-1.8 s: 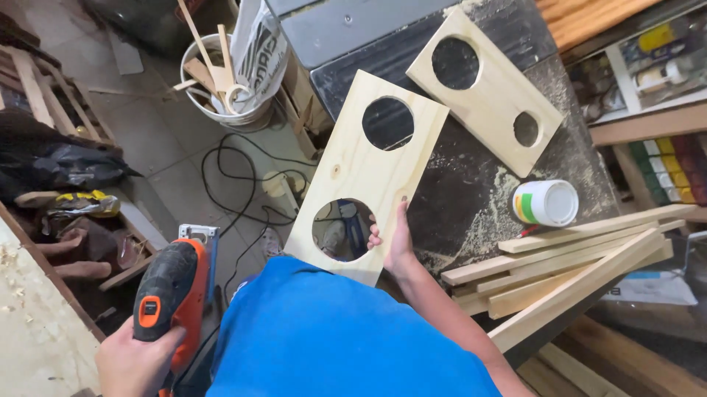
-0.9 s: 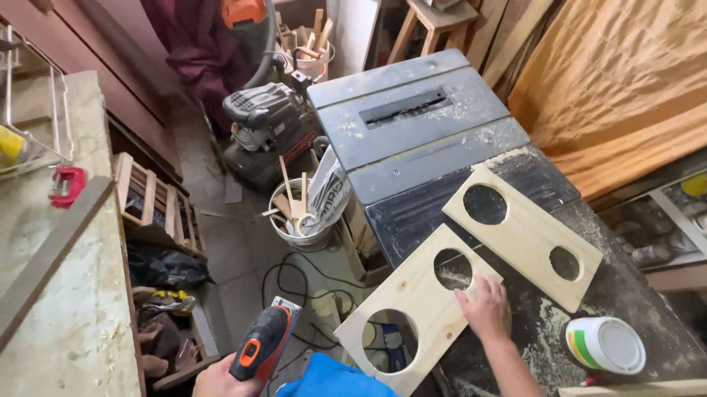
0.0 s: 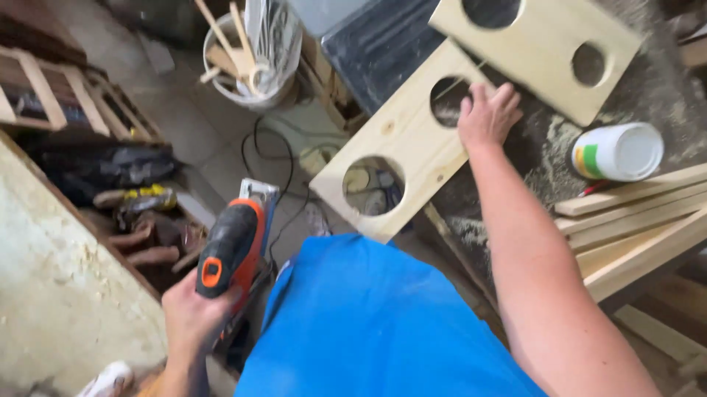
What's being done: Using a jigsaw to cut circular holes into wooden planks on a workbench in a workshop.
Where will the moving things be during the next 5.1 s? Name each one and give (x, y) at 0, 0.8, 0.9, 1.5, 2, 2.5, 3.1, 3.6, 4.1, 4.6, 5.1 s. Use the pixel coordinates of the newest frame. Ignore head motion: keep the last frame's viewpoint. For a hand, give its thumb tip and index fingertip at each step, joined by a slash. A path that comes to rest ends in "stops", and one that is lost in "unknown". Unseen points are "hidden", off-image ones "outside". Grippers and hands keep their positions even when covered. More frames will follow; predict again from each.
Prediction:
orange and black jigsaw: (235, 245) (230, 259) (228, 261) (256, 254) (335, 185) (385, 125) (392, 132) (396, 134) (396, 129) (396, 134) (393, 139)
wooden plank with two large round holes: (407, 143) (403, 120) (404, 108) (398, 102) (353, 139) (372, 136) stops
left hand: (232, 289)/(218, 297) (225, 306)/(210, 312) (224, 308)/(209, 314) (226, 313)/(231, 296) (306, 212)/(324, 204) (361, 146)/(365, 144) (364, 121)/(368, 134) (367, 121)/(373, 136) (367, 116)/(373, 129) (367, 122)/(374, 136) (362, 128)/(370, 140)
right hand: (467, 96)/(476, 91) (471, 101)/(488, 104) (472, 127)/(486, 126) (454, 120)/(476, 96) (401, 129)/(411, 97) (399, 131)/(409, 98) stops

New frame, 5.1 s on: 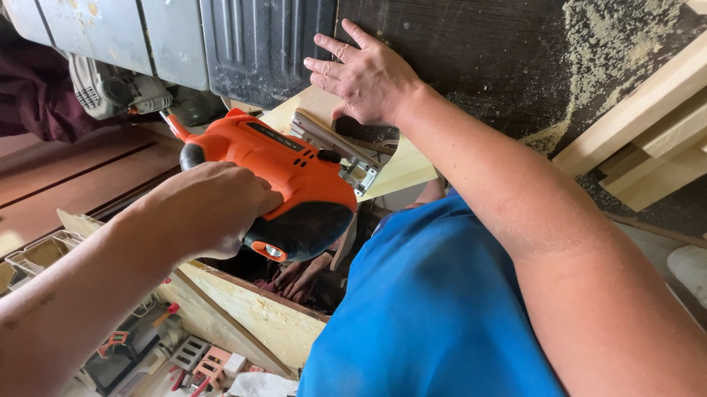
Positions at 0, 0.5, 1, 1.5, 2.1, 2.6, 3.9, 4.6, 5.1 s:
orange and black jigsaw: (279, 182) (283, 185) (286, 190) (289, 196) (291, 201) (295, 204) (286, 197) (268, 167) (263, 171)
left hand: (225, 220)/(240, 224) (232, 224)/(242, 227) (238, 235)/(246, 232) (239, 241)/(249, 236) (247, 247)/(255, 239) (249, 249)/(256, 241) (243, 235)/(259, 233) (210, 207)/(225, 211) (206, 208)/(220, 214)

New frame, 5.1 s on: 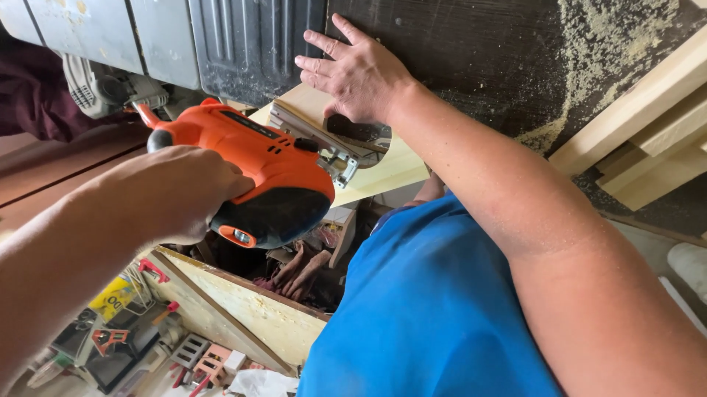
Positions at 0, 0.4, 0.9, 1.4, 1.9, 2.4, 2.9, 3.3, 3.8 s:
orange and black jigsaw: (252, 171) (255, 167) (259, 172) (262, 178) (252, 170) (259, 174) (263, 178) (267, 185) (249, 169)
left hand: (193, 209)/(207, 216) (201, 207)/(221, 216) (206, 214)/(222, 217) (212, 218)/(225, 220) (198, 212)/(211, 220) (209, 213)/(227, 220) (212, 216)/(226, 223) (217, 221)/(228, 228) (198, 207)/(221, 212)

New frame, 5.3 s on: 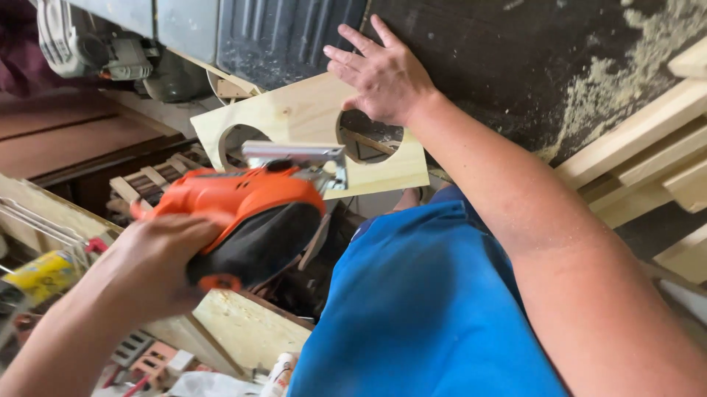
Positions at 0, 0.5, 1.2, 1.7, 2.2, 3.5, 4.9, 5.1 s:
orange and black jigsaw: (247, 216) (234, 300) (257, 301) (256, 294) (258, 296) (282, 257) (296, 211) (295, 209)
wooden plank with two large round holes: (308, 132) (299, 146) (332, 59) (308, 125) (334, 111) (286, 156) (282, 168) (283, 168)
left hand: (192, 277)/(210, 261) (233, 355)/(222, 351) (267, 341)/(263, 339) (264, 330)/(259, 328) (264, 331)/(261, 326) (285, 319)/(284, 306) (306, 258)/(297, 260) (304, 256)/(295, 255)
right hand: (343, 109)/(329, 66) (348, 109)/(334, 67) (421, 91)/(449, 44) (415, 157)/(404, 153) (390, 196)/(406, 171) (345, 112)/(324, 76) (324, 119)/(301, 102) (324, 120)/(302, 102)

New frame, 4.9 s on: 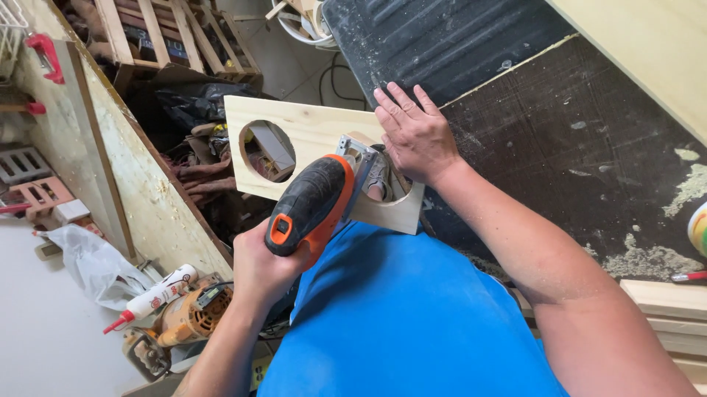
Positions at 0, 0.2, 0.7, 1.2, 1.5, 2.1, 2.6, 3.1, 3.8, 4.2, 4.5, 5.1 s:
orange and black jigsaw: (316, 203) (317, 201) (322, 196) (318, 200) (322, 196) (318, 201) (322, 192) (321, 196) (324, 189) (327, 188) (323, 189) (305, 225)
left hand: (301, 248)/(293, 244) (301, 245)/(295, 240) (305, 240)/(298, 233) (304, 245)/(296, 237) (307, 238)/(300, 230) (305, 244)/(298, 239) (309, 235)/(299, 231) (307, 238)/(297, 236) (310, 233)/(301, 225) (307, 232)/(301, 220) (307, 234)/(300, 223) (294, 271)/(281, 273)
right hand: (384, 136)/(377, 109) (384, 137)/(377, 109) (384, 136)/(378, 110) (385, 134)/(377, 111) (384, 134)/(377, 110) (386, 130)/(378, 111) (387, 128)/(378, 111) (387, 128)/(378, 111) (388, 127)/(377, 111) (386, 127)/(376, 110) (387, 127)/(376, 110) (374, 149)/(375, 110)

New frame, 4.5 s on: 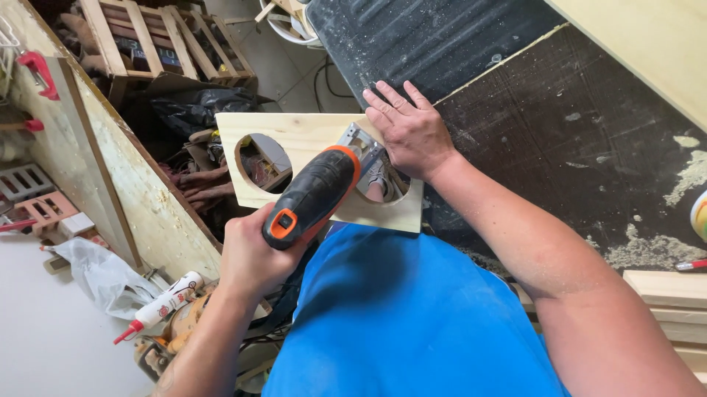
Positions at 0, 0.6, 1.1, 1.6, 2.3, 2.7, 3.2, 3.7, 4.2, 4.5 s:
orange and black jigsaw: (317, 194) (301, 231) (210, 268) (200, 260) (203, 249) (204, 248) (210, 249) (219, 257) (223, 266) (225, 273)
wooden plank with two large round holes: (314, 157) (312, 163) (334, 152) (387, 116) (393, 117) (390, 125) (398, 126) (395, 129) (379, 134) (379, 132)
left hand: (303, 240)/(296, 229) (292, 278)/(279, 280) (212, 310)/(203, 309) (204, 290)/(195, 288) (203, 274)/(196, 280) (202, 273)/(194, 279) (208, 277)/(198, 282) (217, 286)/(207, 291) (218, 298)/(209, 304) (204, 312)/(212, 289)
right hand: (380, 126)/(367, 110) (368, 149)/(366, 110) (410, 144)/(406, 108) (477, 160)/(499, 124) (411, 243)/(426, 213) (409, 239)/(436, 225) (429, 234)/(424, 221) (386, 234)/(380, 215) (368, 227)/(372, 214) (402, 154)/(413, 118)

